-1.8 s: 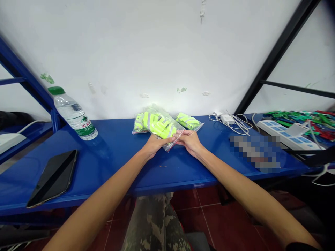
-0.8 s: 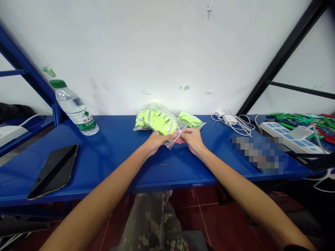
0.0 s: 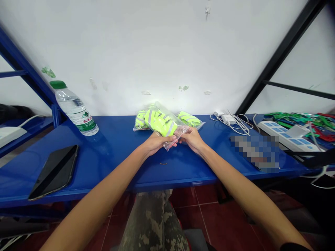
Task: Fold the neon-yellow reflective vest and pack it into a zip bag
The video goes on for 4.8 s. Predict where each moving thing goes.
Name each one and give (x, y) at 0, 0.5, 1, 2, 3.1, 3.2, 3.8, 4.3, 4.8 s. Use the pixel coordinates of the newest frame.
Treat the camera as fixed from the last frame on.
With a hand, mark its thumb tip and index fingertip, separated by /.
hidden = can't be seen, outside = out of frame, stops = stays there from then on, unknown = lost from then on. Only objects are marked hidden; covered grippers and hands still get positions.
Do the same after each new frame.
clear zip bag with neon-yellow vest: (163, 124) (165, 126) (166, 127) (166, 131) (169, 135) (169, 135) (161, 135) (159, 134) (158, 135)
left hand: (178, 138)/(177, 136) (179, 142)/(178, 141) (163, 121)/(162, 119) (160, 120)/(164, 124) (186, 144)/(181, 117) (187, 147)/(184, 119) (180, 138)/(175, 115) (177, 133)/(168, 113) (171, 119)/(165, 125)
right hand: (174, 134)/(176, 134) (175, 134)/(176, 135) (180, 130)/(180, 128) (175, 131)/(176, 129) (176, 128)/(177, 126) unknown

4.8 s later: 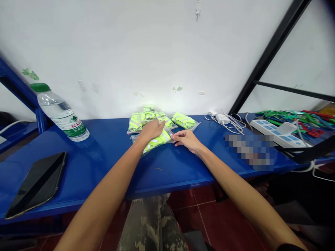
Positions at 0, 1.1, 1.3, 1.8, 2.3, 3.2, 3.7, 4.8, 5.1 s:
right hand: (169, 138)/(171, 138) (172, 142)/(176, 135) (172, 143)/(177, 135) (172, 142)/(175, 134) (172, 142)/(175, 133) (171, 145)/(174, 136) (172, 144)/(173, 136) stops

